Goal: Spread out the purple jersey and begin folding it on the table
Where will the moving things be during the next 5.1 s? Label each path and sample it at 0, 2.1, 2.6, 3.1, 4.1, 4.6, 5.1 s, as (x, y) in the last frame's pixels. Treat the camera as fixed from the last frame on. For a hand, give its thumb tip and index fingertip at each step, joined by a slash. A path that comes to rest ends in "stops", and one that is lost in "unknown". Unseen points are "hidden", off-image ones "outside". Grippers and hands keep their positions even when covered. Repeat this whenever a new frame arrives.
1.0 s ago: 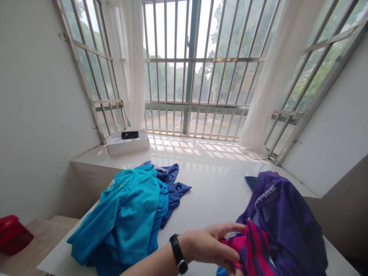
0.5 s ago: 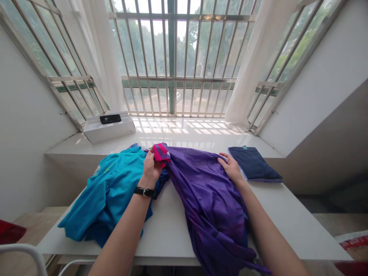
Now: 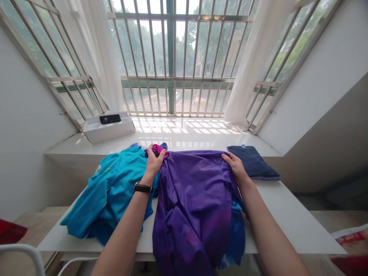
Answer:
purple jersey with pink striped sleeve: (194, 207) (181, 206) (186, 197) (192, 197) (200, 190) (217, 186) (217, 186)
royal blue shirt with white print: (235, 234) (181, 166) (145, 179) (115, 190) (114, 184) stops
navy shirt with striped trim: (156, 182) (156, 182) (156, 182) (156, 182) (156, 182) (158, 150) (155, 153)
left hand: (164, 150)/(156, 144) (162, 143)/(171, 140) unknown
right hand: (221, 156)/(220, 156) (215, 164)/(213, 163) (221, 164)/(217, 163) (228, 164)/(225, 159) (221, 162)/(223, 167) (240, 152)/(240, 156) (237, 152)/(237, 156)

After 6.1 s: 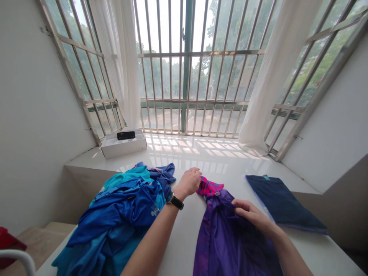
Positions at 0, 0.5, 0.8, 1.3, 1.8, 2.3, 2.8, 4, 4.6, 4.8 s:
purple jersey with pink striped sleeve: (230, 238) (228, 249) (234, 250) (235, 250) (227, 253) (226, 253) (228, 252) (220, 240) (228, 245) (227, 249)
left hand: (198, 179)/(201, 175) (198, 195)/(200, 195) (203, 188)/(194, 191) (184, 199)/(191, 198) (203, 186)/(200, 184) (213, 219)/(216, 203) (224, 203)/(220, 210) (198, 166)/(198, 156) (203, 179)/(200, 183) (200, 169)/(200, 174)
right hand: (233, 209)/(231, 211) (259, 197)/(260, 203) (254, 192)/(254, 190) (270, 191)/(258, 189) (234, 198)/(244, 207) (239, 195)/(238, 193) (257, 193)/(253, 192) (235, 202)/(235, 195) (247, 191)/(246, 187) (239, 196)/(238, 192)

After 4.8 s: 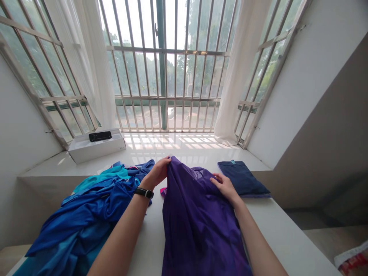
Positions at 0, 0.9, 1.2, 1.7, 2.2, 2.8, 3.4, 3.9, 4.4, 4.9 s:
purple jersey with pink striped sleeve: (198, 222) (205, 253) (195, 238) (193, 235) (192, 228) (191, 230) (186, 229) (192, 226) (193, 226) (191, 223)
left hand: (174, 159)/(175, 164) (138, 159)/(136, 154) (165, 178)/(166, 169) (179, 198)/(173, 184) (171, 188)/(169, 178) (171, 182)/(167, 177) (179, 180)/(172, 171) (178, 180)/(172, 171) (177, 180)/(174, 175) (178, 186)/(175, 175)
right hand: (209, 178)/(210, 176) (248, 150)/(248, 150) (210, 164)/(210, 154) (194, 199)/(198, 185) (191, 190)/(195, 179) (186, 192)/(192, 180) (178, 190)/(184, 178) (212, 190)/(213, 181) (208, 187)/(214, 179) (207, 184)/(210, 175)

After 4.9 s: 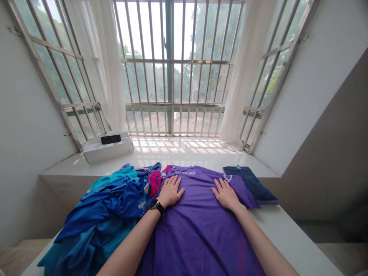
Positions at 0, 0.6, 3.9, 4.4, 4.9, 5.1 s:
purple jersey with pink striped sleeve: (197, 226) (198, 229) hidden hidden (207, 243) (207, 243)

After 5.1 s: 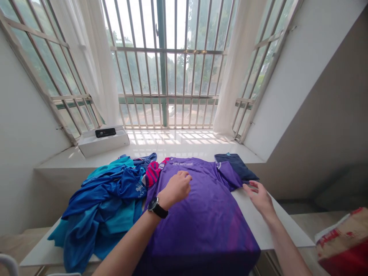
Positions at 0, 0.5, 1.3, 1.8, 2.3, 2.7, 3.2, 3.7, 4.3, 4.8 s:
purple jersey with pink striped sleeve: (198, 213) (198, 203) (188, 197) (187, 195) (189, 196) (189, 197) (189, 196) (189, 197) (191, 201) (189, 208)
left hand: (190, 186)/(193, 182) (207, 175)/(203, 167) (201, 180)/(198, 161) (187, 167)/(193, 165) (197, 166)/(194, 171) (194, 166)/(191, 170) (191, 163)/(186, 169) (195, 167)/(194, 164) (210, 178)/(209, 170) (209, 178)/(208, 170)
right hand: (244, 184)/(248, 183) (238, 175)/(240, 178) (214, 162)/(215, 164) (209, 169)/(210, 169) (209, 172)/(208, 170) (206, 168)/(207, 162) (209, 167)/(208, 164) (209, 167)/(208, 164) (215, 172)/(214, 172) (217, 195)/(219, 193)

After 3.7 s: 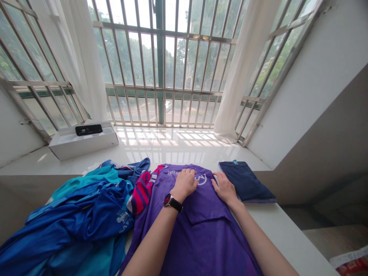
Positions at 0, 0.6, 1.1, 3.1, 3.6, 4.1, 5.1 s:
purple jersey with pink striped sleeve: (191, 226) (194, 235) (191, 247) (191, 254) (195, 251) (196, 236) (191, 220)
left hand: (197, 180)/(195, 175) (216, 195)/(213, 184) (214, 195)/(212, 183) (212, 192)/(211, 181) (213, 191)/(211, 180) (204, 183)/(203, 174) (184, 184)/(188, 180)
right hand: (213, 179)/(212, 174) (222, 188)/(221, 186) (227, 222)/(229, 218) unknown

